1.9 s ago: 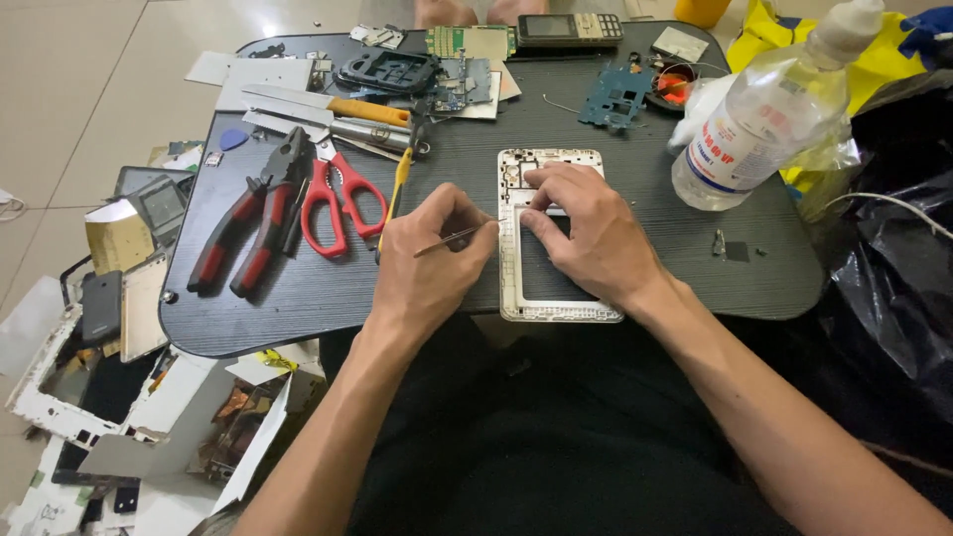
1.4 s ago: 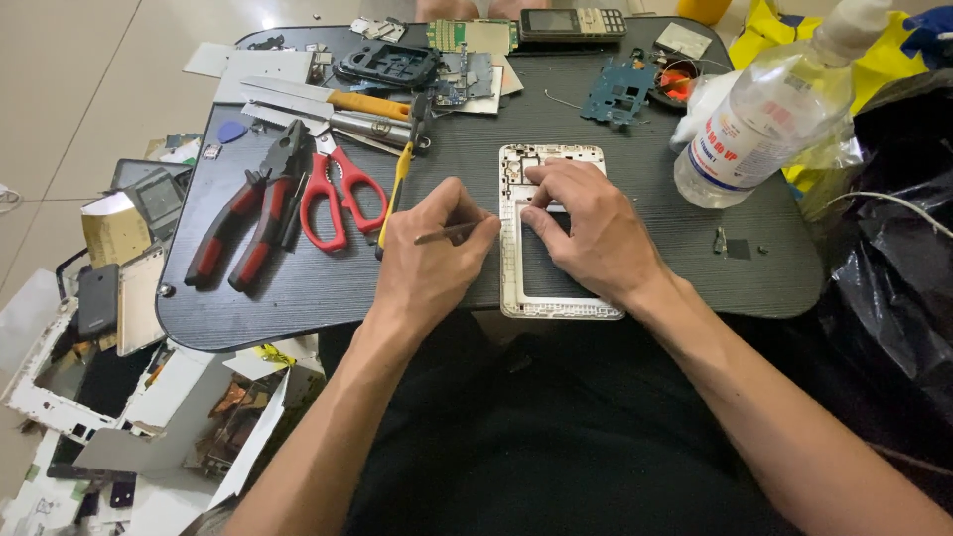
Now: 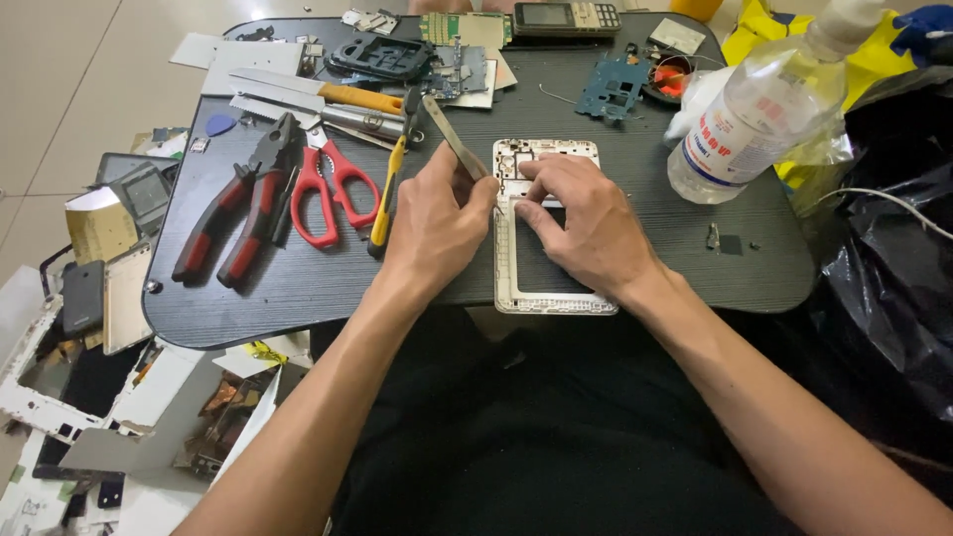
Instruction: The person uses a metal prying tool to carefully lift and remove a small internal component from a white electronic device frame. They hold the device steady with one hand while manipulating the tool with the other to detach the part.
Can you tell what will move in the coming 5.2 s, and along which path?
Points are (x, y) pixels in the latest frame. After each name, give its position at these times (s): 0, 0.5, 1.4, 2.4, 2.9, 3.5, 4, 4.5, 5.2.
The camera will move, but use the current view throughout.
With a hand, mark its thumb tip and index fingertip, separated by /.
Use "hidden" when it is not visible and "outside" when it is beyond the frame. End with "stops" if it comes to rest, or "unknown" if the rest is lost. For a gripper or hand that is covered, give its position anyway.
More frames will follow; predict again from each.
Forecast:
left hand: (488, 182)/(483, 183) (490, 183)/(487, 184) (466, 216)/(464, 202) (488, 212)/(485, 209) (489, 217)/(486, 217) (496, 213)/(500, 210) (493, 211)/(493, 207) (497, 207)/(501, 205) (492, 208)/(500, 198)

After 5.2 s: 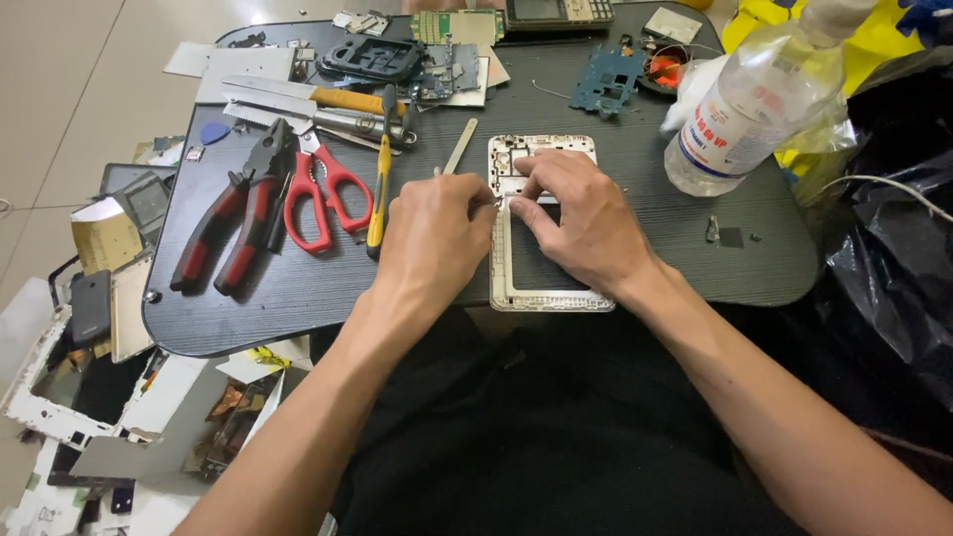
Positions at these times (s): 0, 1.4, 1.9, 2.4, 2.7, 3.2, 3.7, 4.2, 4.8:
right hand: (514, 200)/(530, 207) (517, 202)/(530, 209) (516, 201)/(530, 207) (515, 199)/(531, 207) (516, 200)/(532, 209) (516, 199)/(530, 208) (516, 197)/(532, 204) (522, 176)/(531, 180) (535, 179)/(514, 181)

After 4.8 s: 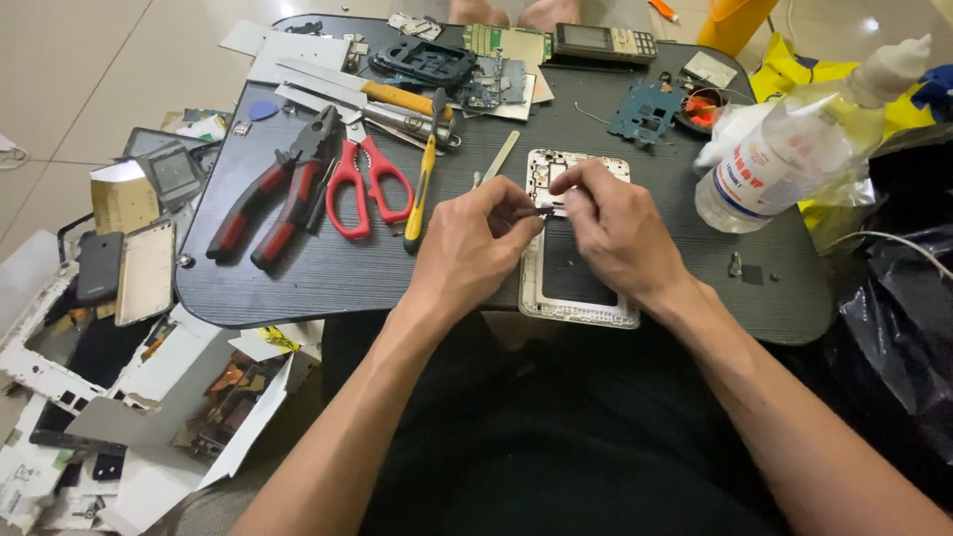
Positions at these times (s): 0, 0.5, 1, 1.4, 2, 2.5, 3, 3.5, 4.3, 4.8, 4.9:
metal tweezers (prying tool): (499, 161) (499, 161) (499, 161) (499, 161) (504, 158) (472, 167) (475, 199) (479, 200) (480, 200) (500, 210) (506, 216)
small razor blade: (536, 213) (523, 186) (520, 197) (507, 197) (518, 211) (518, 211) hidden hidden hidden hidden hidden
left hand: (533, 226)/(534, 214) (511, 193)/(514, 189) (509, 194)/(505, 186) (507, 201)/(507, 184) (479, 187)/(479, 183) (516, 199)/(512, 189) (518, 210)/(513, 206) (522, 216)/(517, 211) (521, 215)/(515, 211) (529, 218)/(524, 215) (531, 216)/(530, 218)
right hand: (575, 192)/(553, 192) (587, 201)/(553, 194) (556, 203)/(550, 195) (552, 207)/(554, 200) (554, 212)/(547, 204) (549, 215)/(546, 212) (545, 217)/(548, 213) (544, 216)/(546, 215) (544, 216)/(545, 215) (536, 228)/(544, 211) (535, 230)/(542, 213)

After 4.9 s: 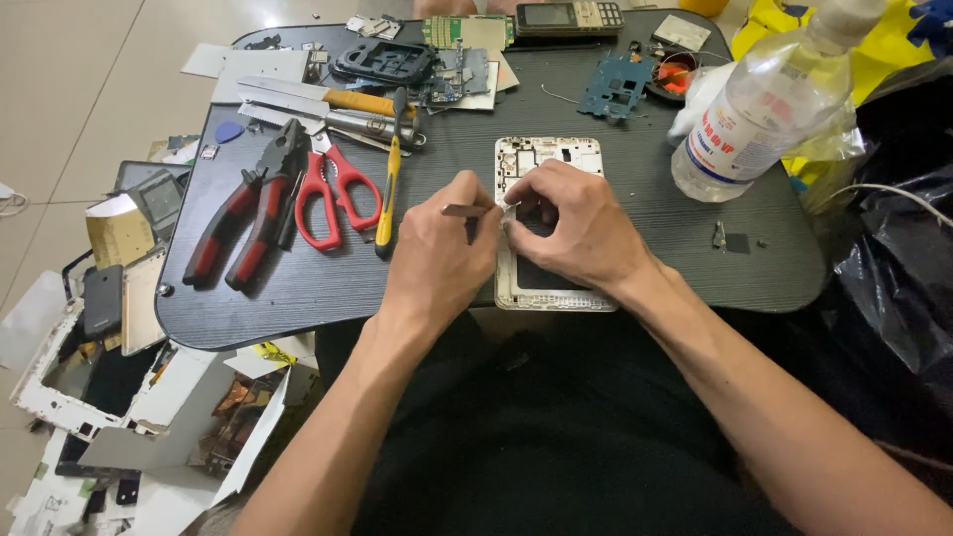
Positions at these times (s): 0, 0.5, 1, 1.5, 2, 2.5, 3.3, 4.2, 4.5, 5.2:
metal tweezers (prying tool): (468, 211) (472, 210) (461, 204) (462, 219) (445, 209) (450, 210) (464, 175) (446, 169) (453, 174) (456, 181)
left hand: (493, 209)/(493, 210) (495, 208)/(492, 212) (490, 207)/(485, 212) (491, 217)/(489, 222) (489, 209)/(484, 207) (490, 211)/(485, 212) (489, 195)/(484, 200) (482, 187)/(479, 189) stops
right hand: (504, 222)/(510, 203) (513, 204)/(510, 203) stops

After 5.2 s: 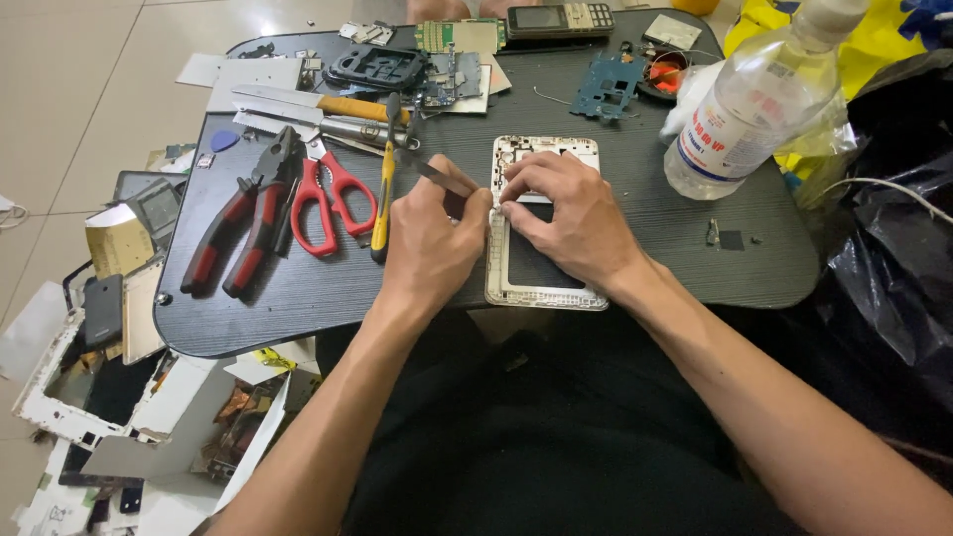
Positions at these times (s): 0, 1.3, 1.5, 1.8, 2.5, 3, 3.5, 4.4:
metal tweezers (prying tool): (450, 183) (473, 197) (472, 215) (461, 226) (440, 215) (441, 216) (460, 189) (438, 148)
left hand: (481, 191)/(474, 194) (493, 201)/(489, 210) (491, 207)/(488, 217) (491, 213)/(487, 220) (482, 212)/(479, 210) (481, 212)/(481, 211) (484, 196)/(481, 198) (481, 182)/(479, 179)
right hand: (504, 204)/(507, 203) (504, 201)/(504, 198) (504, 201)/(503, 199) (506, 208)/(502, 207) (506, 207)/(502, 206) (505, 203)/(497, 185) (504, 202)/(496, 186) (520, 186)/(502, 184)

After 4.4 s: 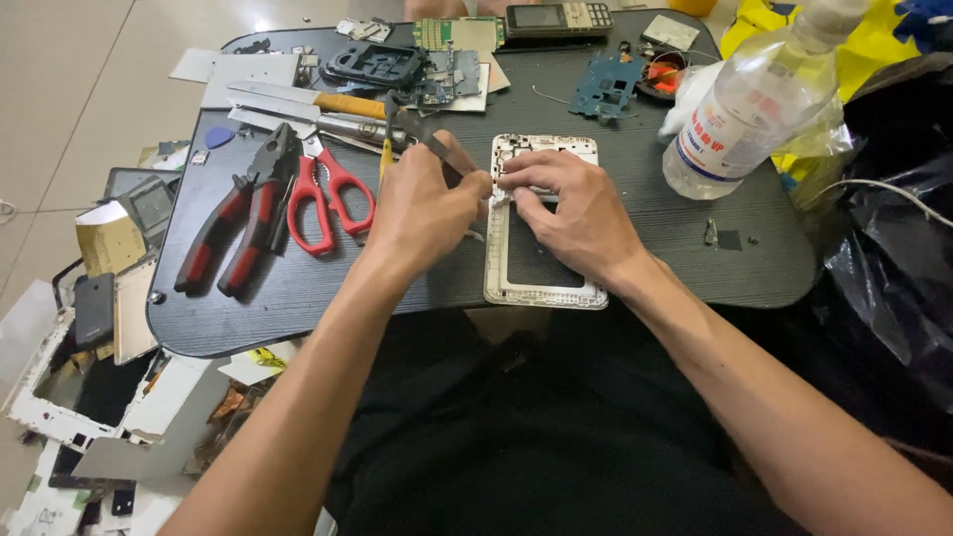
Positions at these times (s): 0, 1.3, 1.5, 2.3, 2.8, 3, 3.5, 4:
metal tweezers (prying tool): (436, 146) (434, 192) (435, 191) (439, 192) (437, 185) (439, 188) (444, 184) (440, 180)
left hand: (479, 180)/(476, 178) (482, 200)/(475, 196) (483, 204)/(474, 199) stops
right hand: (518, 185)/(499, 183) (506, 204)/(508, 202) (506, 203)/(508, 203) (505, 203)/(507, 205) (501, 204)/(509, 205) (502, 205)/(508, 205) (511, 205)/(508, 205) (515, 209)/(508, 209)

